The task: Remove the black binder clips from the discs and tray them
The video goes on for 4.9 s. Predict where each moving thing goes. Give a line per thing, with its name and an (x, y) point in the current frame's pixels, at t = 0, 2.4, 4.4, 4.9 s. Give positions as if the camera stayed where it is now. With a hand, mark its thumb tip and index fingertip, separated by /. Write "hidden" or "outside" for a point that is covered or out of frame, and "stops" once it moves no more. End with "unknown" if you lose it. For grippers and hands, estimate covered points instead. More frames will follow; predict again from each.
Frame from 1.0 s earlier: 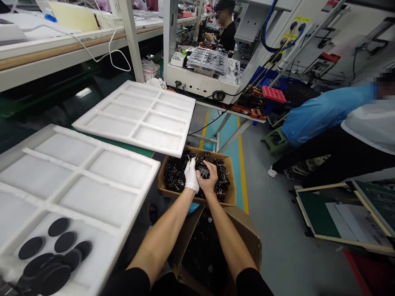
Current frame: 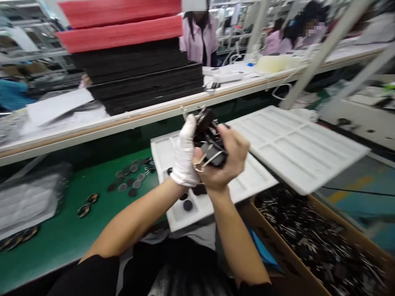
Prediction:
bunch of black binder clips: hidden (323, 236) (329, 227) outside
right hand: (198, 151)/(220, 125) (339, 235)/(349, 239) (326, 219)/(327, 220) outside

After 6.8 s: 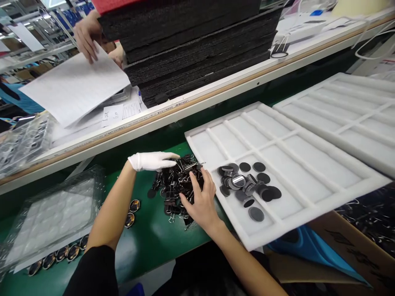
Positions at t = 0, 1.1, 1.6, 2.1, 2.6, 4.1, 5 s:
left hand: (176, 166)/(181, 160) (180, 160)/(181, 157) (383, 258)/(354, 229) unknown
right hand: (184, 192)/(190, 173) (202, 241)/(196, 231) unknown

